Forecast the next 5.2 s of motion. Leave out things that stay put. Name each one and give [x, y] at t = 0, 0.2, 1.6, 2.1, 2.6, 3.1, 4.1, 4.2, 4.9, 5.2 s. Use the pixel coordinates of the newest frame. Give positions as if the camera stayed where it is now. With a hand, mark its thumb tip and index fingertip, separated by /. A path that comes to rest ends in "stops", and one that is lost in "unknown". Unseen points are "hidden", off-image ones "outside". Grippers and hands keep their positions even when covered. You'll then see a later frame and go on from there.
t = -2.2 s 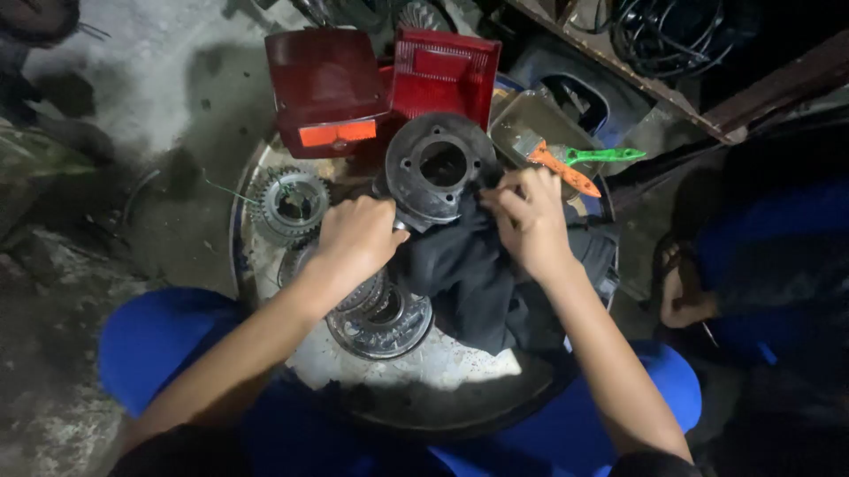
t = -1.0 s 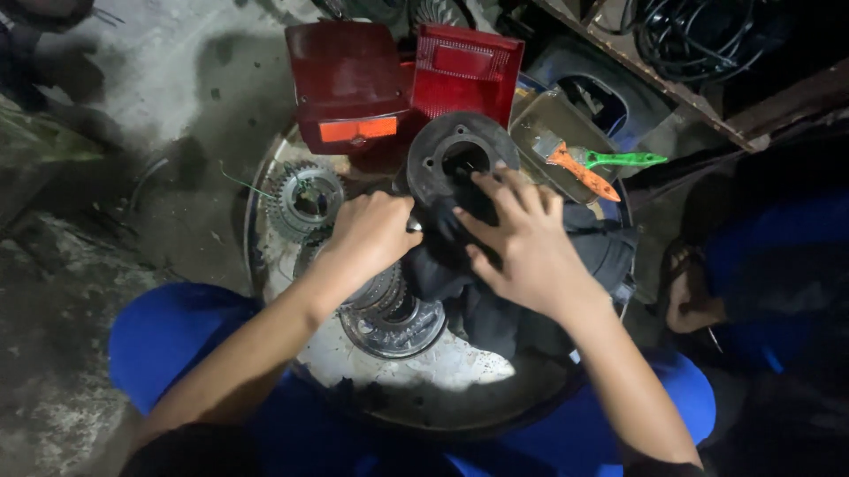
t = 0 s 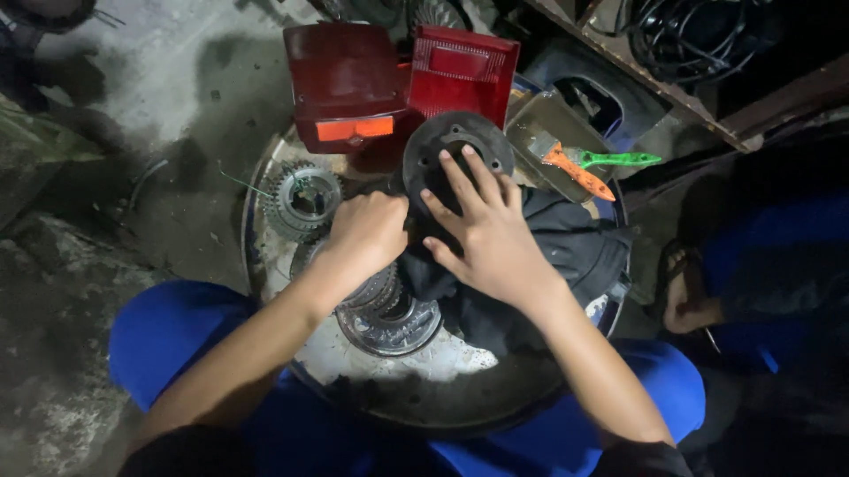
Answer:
dark grey cloth rag: [541, 252] [486, 285] [494, 287] [492, 282] [498, 274] [492, 279] [481, 279] [483, 276] [494, 269] [498, 269]
left hand: [399, 225]/[394, 226] [406, 231]/[396, 221] [407, 233]/[394, 216] [406, 236]/[391, 223] [407, 234]/[390, 223] [406, 233]/[390, 216] [410, 231]/[396, 207] stops
right hand: [429, 243]/[423, 198] [466, 250]/[458, 209] [467, 266]/[470, 201] [482, 252]/[473, 206] [503, 225]/[493, 185] [473, 235]/[478, 198] [479, 261]/[478, 214] [485, 251]/[477, 204] [499, 258]/[495, 209] [513, 260]/[514, 210]

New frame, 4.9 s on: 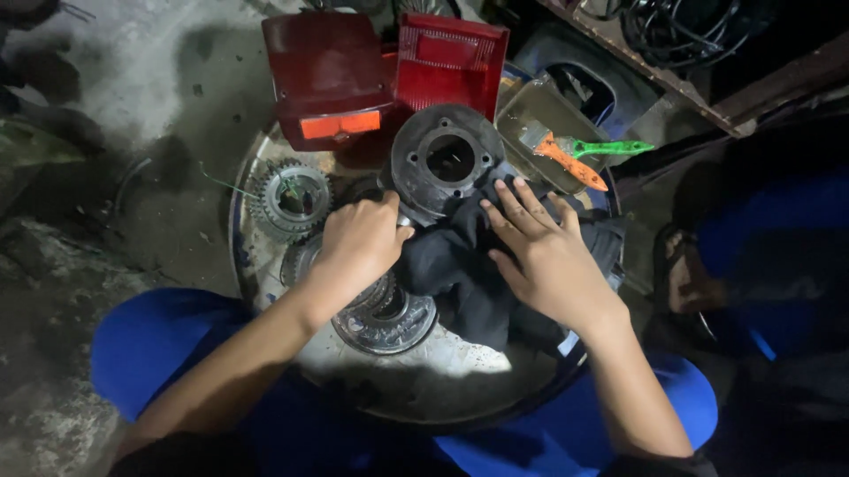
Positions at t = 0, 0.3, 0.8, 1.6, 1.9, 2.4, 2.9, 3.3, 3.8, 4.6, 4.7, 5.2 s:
dark grey cloth rag: [488, 268] [492, 267] [472, 253] [467, 256] [471, 263] [471, 272] [548, 252] [548, 250] [483, 277] [483, 291] [483, 277] [538, 256]
left hand: [403, 231]/[387, 205] [403, 230]/[388, 202] [402, 228]/[386, 201] [399, 231]/[381, 206] [400, 230]/[380, 205] [400, 230]/[382, 210] [399, 233]/[380, 209] [385, 224]/[380, 203] stops
right hand: [493, 257]/[489, 206] [507, 258]/[508, 207] [471, 259]/[469, 202] [463, 266]/[460, 200] [480, 245]/[482, 178] [457, 237]/[477, 175] [437, 273]/[449, 207] [447, 267]/[446, 209] [459, 232]/[488, 170] [456, 249]/[471, 197] [469, 236]/[483, 183] [427, 274]/[439, 207]

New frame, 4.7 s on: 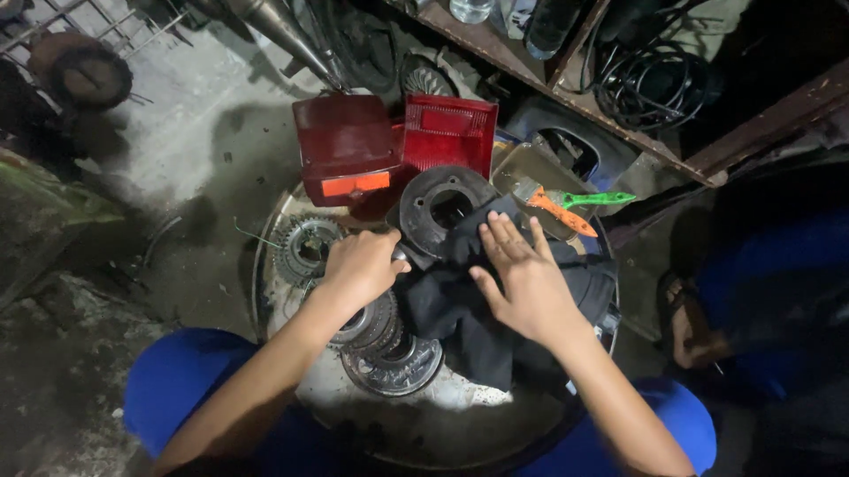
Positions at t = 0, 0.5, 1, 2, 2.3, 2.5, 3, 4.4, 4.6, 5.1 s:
dark grey cloth rag: [486, 311] [535, 290] [483, 317] [544, 293] [538, 293] [543, 296] [481, 312] [488, 303] [489, 298] [494, 295]
right hand: [472, 273]/[482, 227] [434, 309]/[444, 247] [468, 275]/[483, 224] [453, 295]/[453, 246] [435, 315]/[440, 262] [453, 305]/[448, 259] [472, 270]/[474, 225] [480, 254]/[486, 210] [472, 251]/[482, 205] [439, 217]/[460, 178]

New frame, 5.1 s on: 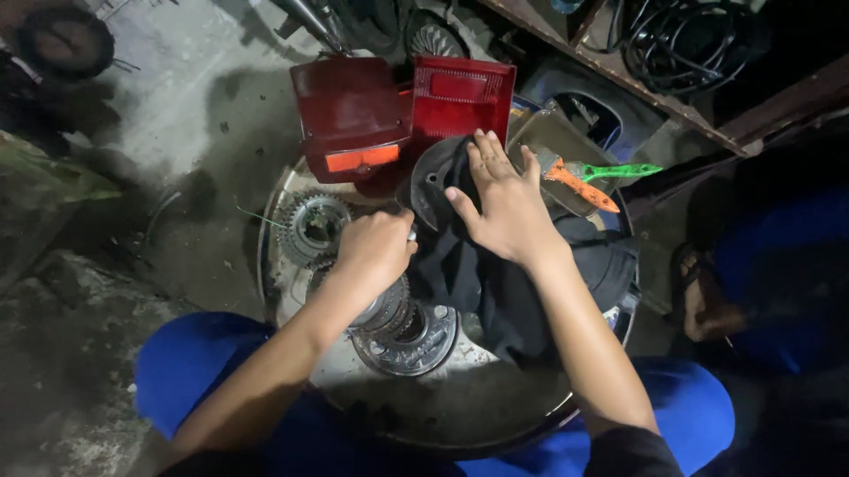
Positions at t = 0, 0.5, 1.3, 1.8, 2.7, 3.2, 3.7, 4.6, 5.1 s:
dark grey cloth rag: [507, 276] [506, 276] [547, 256] [540, 261] [575, 279] [512, 295] [512, 276] [512, 278] [540, 249]
left hand: [410, 247]/[402, 227] [407, 245]/[403, 225] [404, 244]/[394, 236] [397, 234]/[398, 235] [410, 244]/[397, 218] [408, 242]/[398, 221] [403, 242]/[394, 222] stops
right hand: [448, 193]/[472, 148] [441, 192]/[459, 152] [421, 197]/[439, 160] [413, 230]/[412, 192] [477, 264]/[480, 221] [491, 227]/[496, 184] [443, 195]/[454, 147] [455, 208]/[462, 156] [416, 232]/[419, 178]

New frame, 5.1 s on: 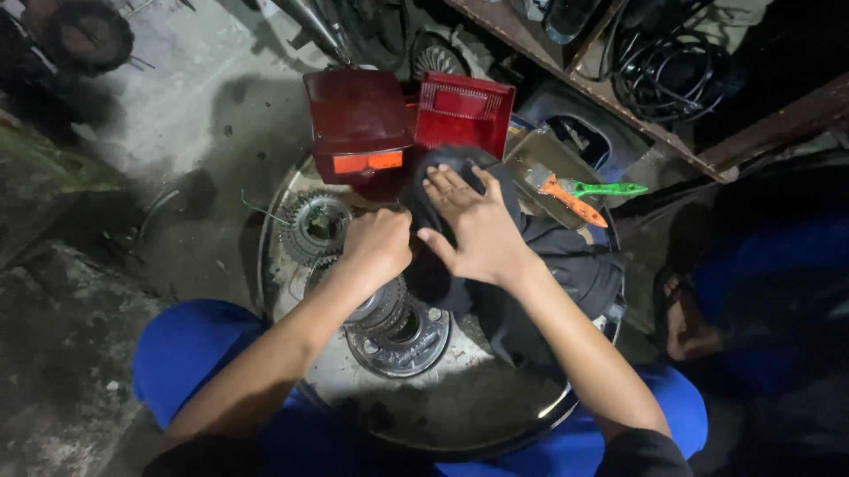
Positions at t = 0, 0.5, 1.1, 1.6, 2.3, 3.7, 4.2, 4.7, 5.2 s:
dark grey cloth rag: [537, 254] [550, 276] [507, 298] [547, 268] [558, 266] [558, 268] [559, 271] [576, 270] [512, 284]
right hand: [421, 234]/[425, 184] [451, 276]/[451, 228] [475, 237]/[493, 192] [426, 207]/[440, 162] [455, 263]/[447, 217] [429, 215]/[435, 172] [448, 274]/[460, 222] [465, 246]/[496, 205] [438, 205]/[456, 163]

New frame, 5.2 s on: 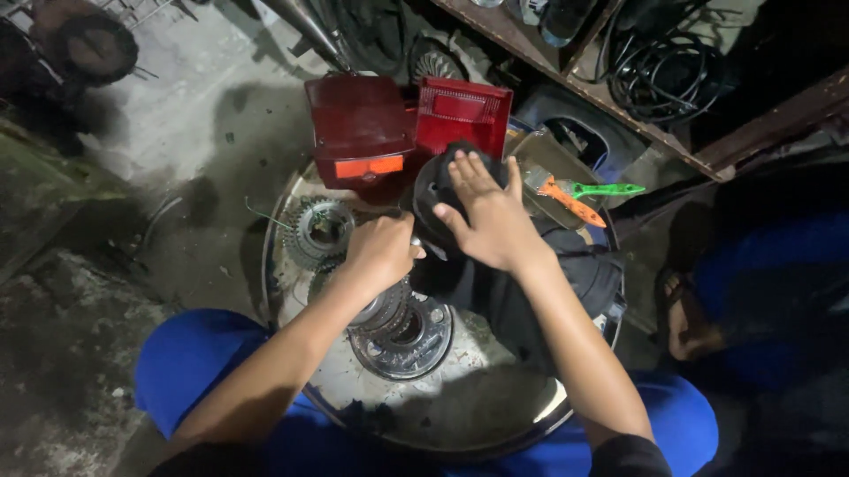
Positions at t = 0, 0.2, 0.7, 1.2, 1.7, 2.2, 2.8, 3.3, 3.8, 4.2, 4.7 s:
dark grey cloth rag: [511, 285] [546, 263] [568, 273] [512, 289] [505, 289] [503, 306] [558, 267] [561, 274] [508, 303] stops
right hand: [437, 208]/[454, 167] [419, 236]/[429, 186] [470, 274]/[477, 225] [479, 228]/[490, 186] [445, 232]/[455, 182] [476, 260]/[493, 207] [453, 271]/[468, 217] [465, 247]/[467, 220] [476, 257]/[466, 212] [469, 257]/[468, 220] [467, 260]/[470, 222]

